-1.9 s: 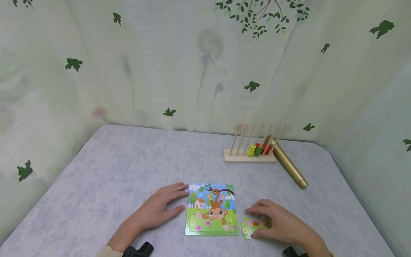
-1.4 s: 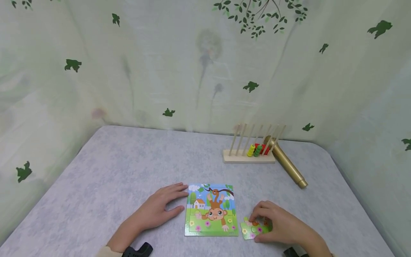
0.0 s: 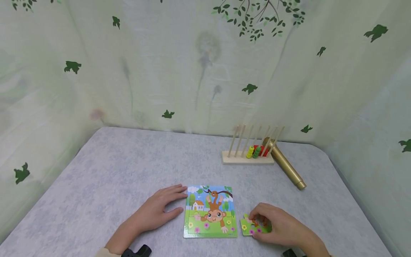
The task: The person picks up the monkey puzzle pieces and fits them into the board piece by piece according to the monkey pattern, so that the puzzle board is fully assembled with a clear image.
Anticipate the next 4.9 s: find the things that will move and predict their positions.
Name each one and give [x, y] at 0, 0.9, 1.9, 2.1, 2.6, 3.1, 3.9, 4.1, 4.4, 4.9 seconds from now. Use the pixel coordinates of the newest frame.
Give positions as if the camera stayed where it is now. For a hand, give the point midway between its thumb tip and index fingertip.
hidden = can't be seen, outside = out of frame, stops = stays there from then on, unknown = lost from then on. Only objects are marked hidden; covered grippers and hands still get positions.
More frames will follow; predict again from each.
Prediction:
green puzzle piece with yellow and pink flowers: [248, 226] [242, 219] [221, 213] [216, 214] [205, 218] [199, 222] [195, 225] stops
right hand: [244, 227] [237, 219] [215, 214] [210, 214] [201, 217] [195, 223] [190, 227] [190, 227] [191, 226] [194, 223]

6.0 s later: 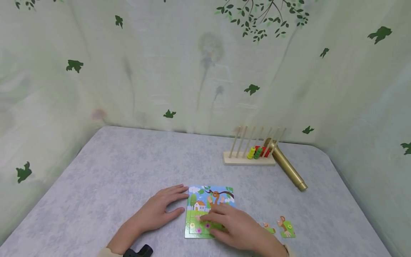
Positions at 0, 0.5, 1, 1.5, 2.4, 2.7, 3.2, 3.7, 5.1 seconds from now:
green puzzle piece with pink flower and monkey chin: [268, 229] [268, 229] [268, 229] [268, 229] [268, 229] [268, 229] [268, 229] [263, 229] [258, 221]
right hand: [199, 225] [212, 222] [224, 216] [236, 219] [249, 227] [252, 228] [255, 227] [256, 229] [253, 220]

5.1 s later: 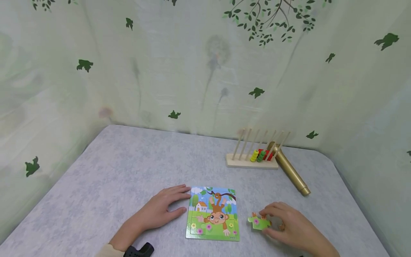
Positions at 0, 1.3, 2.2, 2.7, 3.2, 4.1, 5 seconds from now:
green puzzle piece with pink flower and monkey chin: [259, 222] [245, 213] [232, 217] [226, 220] [221, 224] [213, 226] [212, 227]
right hand: [254, 223] [241, 216] [228, 218] [222, 222] [216, 224] [208, 227] [207, 228]

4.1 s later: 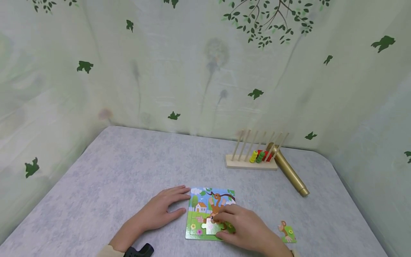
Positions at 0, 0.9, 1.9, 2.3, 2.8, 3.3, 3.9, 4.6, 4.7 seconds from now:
right hand: [208, 228] [207, 229] [215, 227] [225, 226] [237, 226] [244, 225] [257, 225] [269, 226] [271, 227]

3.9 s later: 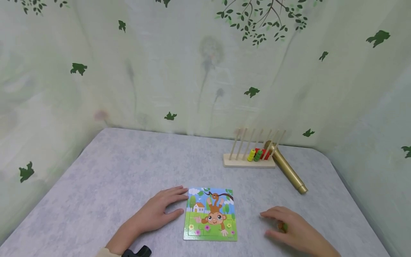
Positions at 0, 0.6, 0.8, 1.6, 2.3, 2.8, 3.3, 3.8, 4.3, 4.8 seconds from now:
green puzzle piece with monkey arm and yellow flower: [284, 228] [284, 228] [286, 228] [284, 228] [280, 227] [277, 227] [273, 226] [266, 224] [258, 218] [245, 218]
right hand: [256, 224] [268, 224] [270, 226] [270, 229] [265, 226] [264, 226] [260, 226] [254, 224] [246, 220] [234, 219]

